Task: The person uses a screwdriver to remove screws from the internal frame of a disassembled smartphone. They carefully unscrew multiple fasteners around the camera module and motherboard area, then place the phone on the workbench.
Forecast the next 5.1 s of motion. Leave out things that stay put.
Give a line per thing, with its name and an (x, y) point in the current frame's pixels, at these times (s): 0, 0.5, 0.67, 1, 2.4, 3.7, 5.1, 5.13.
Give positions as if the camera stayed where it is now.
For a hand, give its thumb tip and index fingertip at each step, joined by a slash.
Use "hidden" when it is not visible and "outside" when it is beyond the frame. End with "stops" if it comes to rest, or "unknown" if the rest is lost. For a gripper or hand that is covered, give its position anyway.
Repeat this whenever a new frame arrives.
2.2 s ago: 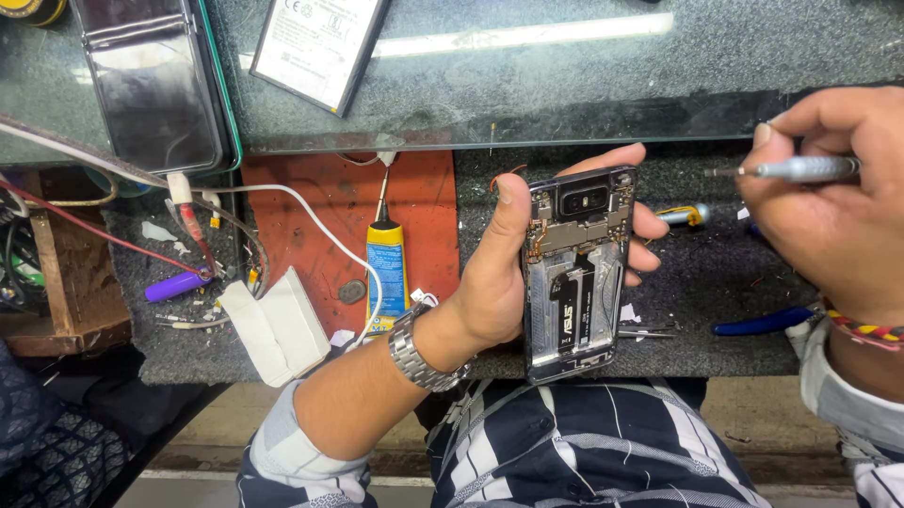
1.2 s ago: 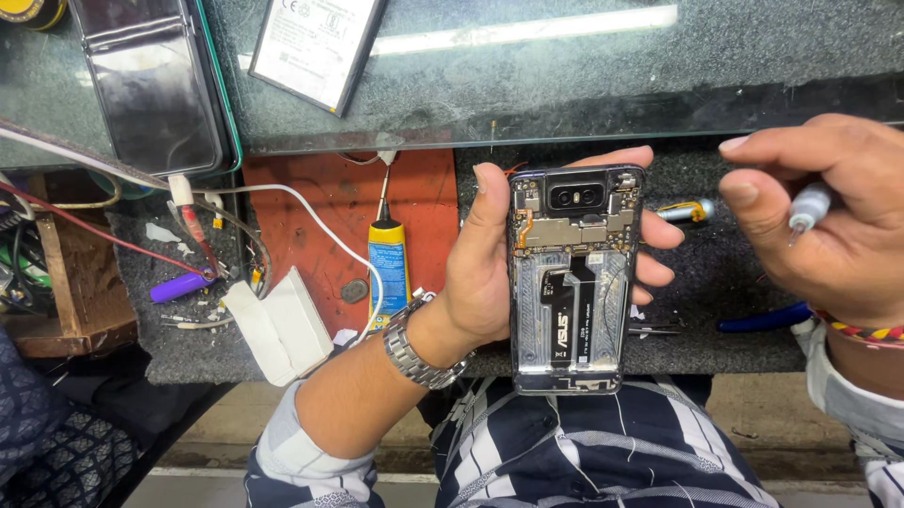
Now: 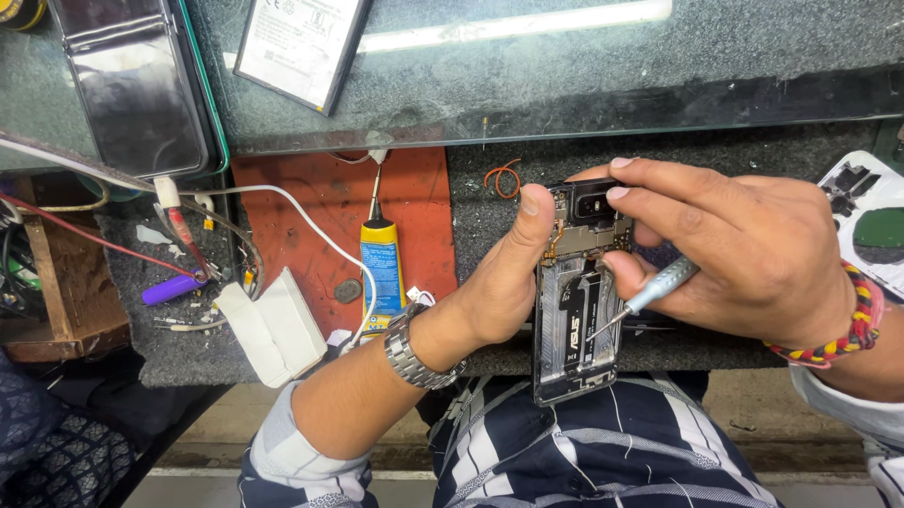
opened ASUS smartphone: (579, 289) (581, 269) (576, 266) (582, 267) (560, 164) (541, 124) (585, 63) (584, 63)
silver precision screwdriver: (658, 286) (678, 268) (709, 267) (752, 225) (741, 231) (718, 250) (662, 223) (661, 223)
left hand: (533, 194)/(618, 181) (517, 161)/(627, 159) (493, 149)/(626, 154) (494, 139)/(639, 151) (456, 169)/(567, 52) (413, 117)/outside (460, 28)/outside (459, 27)/outside
right hand: (609, 257)/(623, 200) (612, 239)/(635, 187) (627, 232)/(662, 171) (657, 209)/(698, 149) (733, 283)/(549, 230) (704, 322)/(536, 212) (600, 243)/(577, 104) (599, 242)/(576, 104)

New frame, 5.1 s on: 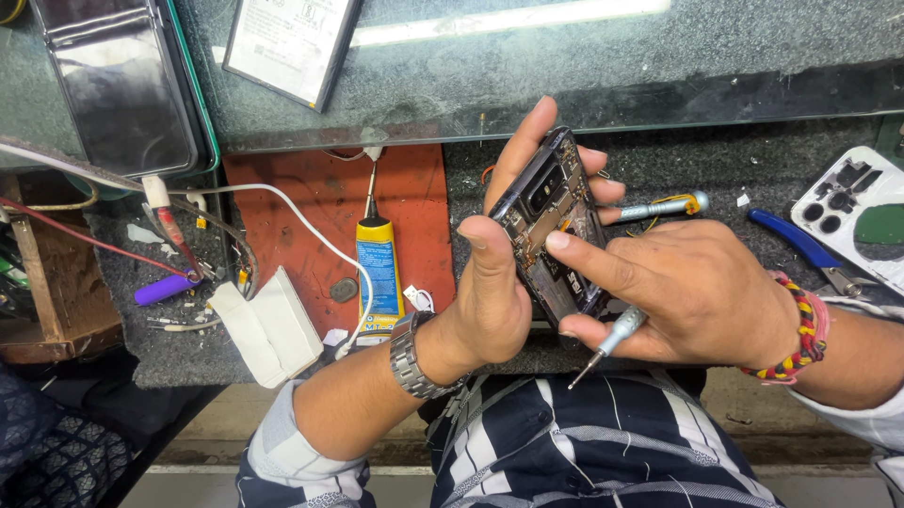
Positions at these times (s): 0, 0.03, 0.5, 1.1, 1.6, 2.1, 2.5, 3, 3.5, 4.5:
opened ASUS smartphone: (557, 233) (556, 233) (555, 224) (561, 215) (551, 218) (552, 220) (552, 222) (564, 238) (565, 236) (563, 197)
silver precision screwdriver: (619, 333) (618, 333) (619, 333) (616, 321) (620, 314) (627, 327) (624, 317) (751, 285) (804, 231) (805, 218)
left hand: (465, 234)/(541, 119) (464, 233)/(539, 119) (478, 234)/(543, 119) (460, 217)/(547, 109) (443, 220)/(543, 101) (460, 232)/(543, 94) (433, 189)/(545, 87) (428, 126)/(594, 111) (435, 111)/(611, 108) (455, 139)/(590, 86)
right hand: (574, 335)/(554, 242) (573, 334)/(553, 241) (575, 331)/(550, 237) (574, 318)/(558, 230) (574, 309)/(568, 205) (576, 318)/(566, 209) (574, 307)/(560, 207) (662, 252)/(666, 170) (718, 233)/(691, 163) (760, 275)/(617, 140)

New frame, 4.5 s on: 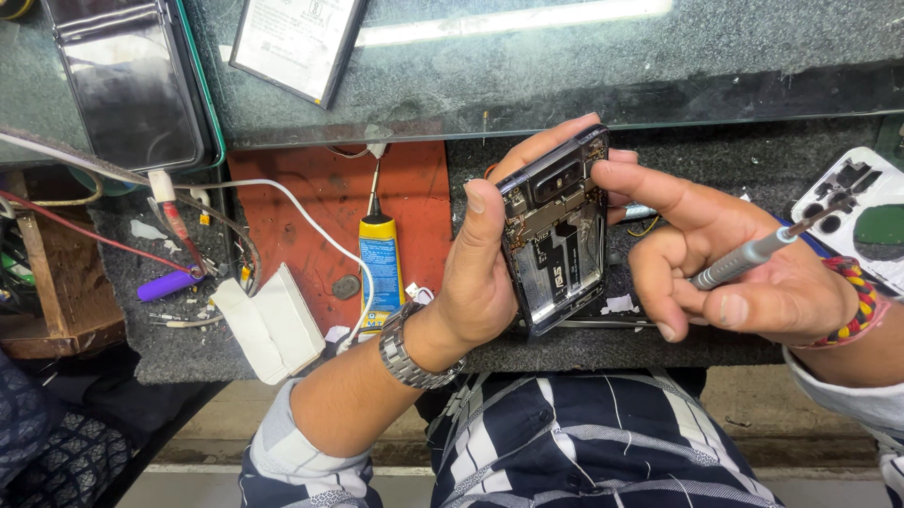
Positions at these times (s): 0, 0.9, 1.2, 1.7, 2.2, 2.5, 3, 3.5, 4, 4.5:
opened ASUS smartphone: (555, 231) (562, 243) (567, 247) (551, 243) (548, 254) (543, 253) (556, 241) (562, 250) (547, 261) (524, 258)
silver precision screwdriver: (751, 255) (744, 237) (743, 249) (741, 250) (721, 286) (718, 285) (714, 273) (709, 249) (720, 287) (683, 303)
left hand: (468, 186)/(580, 136) (490, 224)/(588, 154) (500, 232)/(598, 159) (477, 237)/(572, 153) (484, 273)/(568, 169) (482, 273)/(562, 169) (507, 297)/(569, 171) (505, 297)/(584, 187) (481, 323)/(568, 204) (467, 314)/(526, 226)
right hand: (713, 301)/(604, 178) (727, 276)/(614, 187) (716, 296)/(605, 212) (696, 293)/(603, 195) (674, 330)/(591, 215) (667, 331)/(592, 210) (674, 313)/(597, 213) (674, 290)/(602, 237) (671, 328)/(618, 221) (665, 264)/(660, 249)

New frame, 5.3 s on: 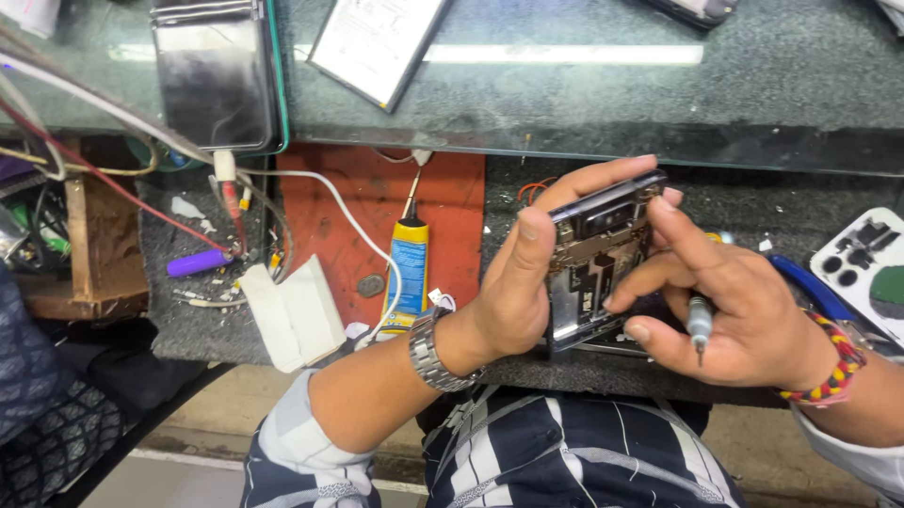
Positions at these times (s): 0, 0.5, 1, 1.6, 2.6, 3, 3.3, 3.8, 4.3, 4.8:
opened ASUS smartphone: (599, 262) (617, 255) (618, 248) (618, 247) (604, 255) (609, 257) (608, 257) (616, 246) (615, 257) (614, 262)
silver precision screwdriver: (699, 319) (726, 329) (732, 325) (761, 320) (722, 302) (727, 302) (718, 282) (783, 247) (749, 260) (743, 268)
left hand: (529, 214)/(635, 176) (536, 202)/(652, 176) (538, 193)/(657, 171) (540, 198)/(663, 174) (500, 165)/(645, 162) (591, 204)/(633, 149) (550, 185)/(629, 136) (558, 170)/(636, 134) (584, 181)/(651, 158) (590, 185)/(656, 164)
right hand: (640, 329)/(659, 201) (655, 333)/(684, 203) (659, 333)/(681, 197) (687, 349)/(661, 217) (650, 309)/(644, 277) (648, 294)/(651, 278) (646, 284)/(641, 267) (683, 223)/(702, 206) (661, 224)/(673, 186) (657, 224)/(672, 200)

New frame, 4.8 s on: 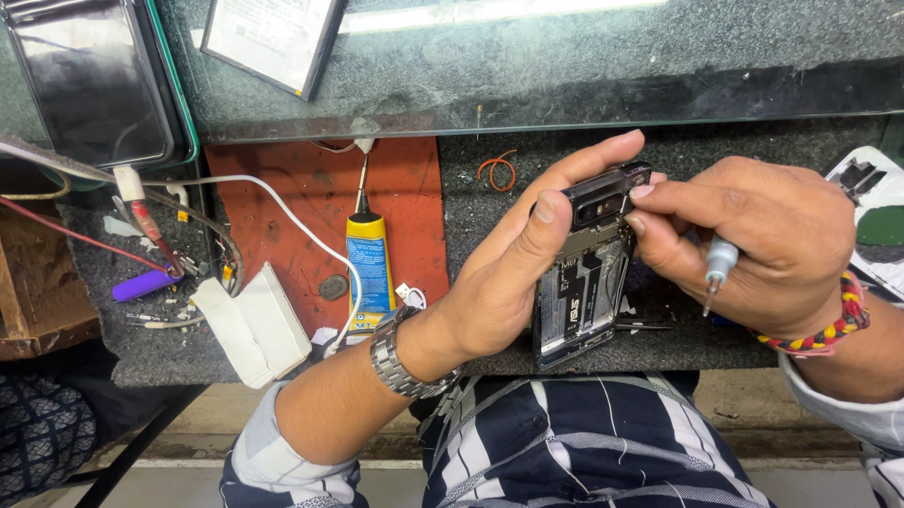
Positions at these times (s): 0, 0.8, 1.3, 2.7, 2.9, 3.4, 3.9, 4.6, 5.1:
opened ASUS smartphone: (585, 268) (582, 282) (579, 283) (521, 243) (517, 239) (519, 245) (524, 258) (522, 247) (550, 277)
silver precision screwdriver: (719, 262) (743, 260) (683, 327) (649, 227) (651, 222) (641, 219) (638, 233) (664, 211) (639, 285)
left hand: (552, 193)/(625, 157) (517, 177)/(607, 169) (595, 275)/(564, 136) (400, 185)/(501, 157) (392, 186)/(498, 157) (414, 205)/(506, 161) (402, 179)/(518, 170) (391, 163)/(512, 151) (481, 191)/(577, 170)
right hand: (630, 218)/(643, 193) (658, 261)/(679, 247) (615, 312)/(649, 311) (646, 240)/(645, 203) (646, 232)/(647, 203) (641, 231)/(640, 205) (643, 247)/(642, 215) (667, 221)/(674, 187) (602, 279)/(610, 246)

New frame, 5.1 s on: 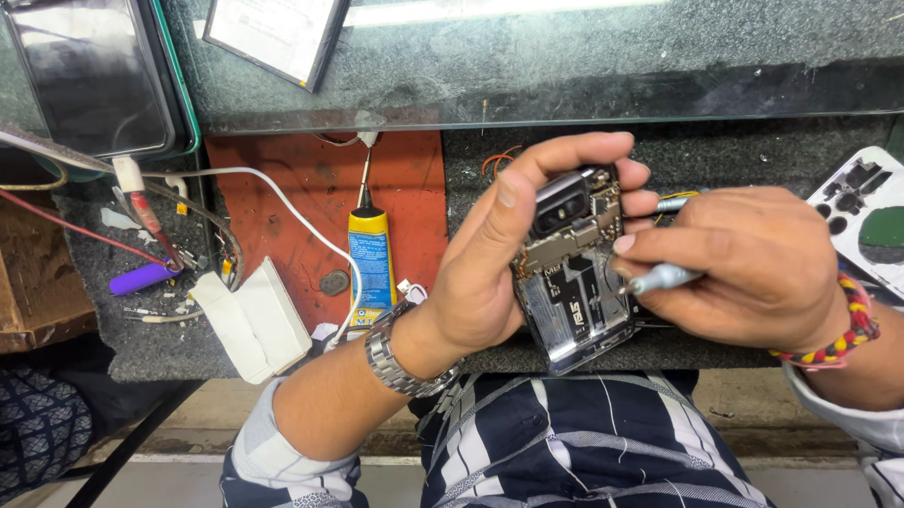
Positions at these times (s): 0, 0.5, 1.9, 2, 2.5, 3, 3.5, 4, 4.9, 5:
opened ASUS smartphone: (573, 268) (586, 274) (576, 283) (576, 279) (577, 286) (591, 295) (580, 282) (575, 289) (582, 305) (581, 306)
silver precision screwdriver: (661, 278) (638, 291) (639, 283) (635, 284) (696, 273) (671, 290) (690, 303) (693, 328) (688, 347) (684, 349)
left hand: (507, 179)/(601, 160) (551, 234)/(635, 190) (514, 179)/(617, 172) (519, 186)/(618, 170) (509, 190)/(613, 196) (527, 206)/(607, 197) (618, 305)/(614, 224) (618, 329)/(616, 265) (608, 334)/(619, 294) (609, 336)/(621, 295)
right hand: (621, 272)/(632, 238) (614, 272)/(613, 243) (604, 268)/(610, 238) (604, 266)/(607, 237) (631, 275)/(657, 247) (624, 305)/(647, 284) (632, 305)/(668, 280) (633, 317)/(659, 286) (633, 330)/(656, 292) (633, 328)/(654, 291)

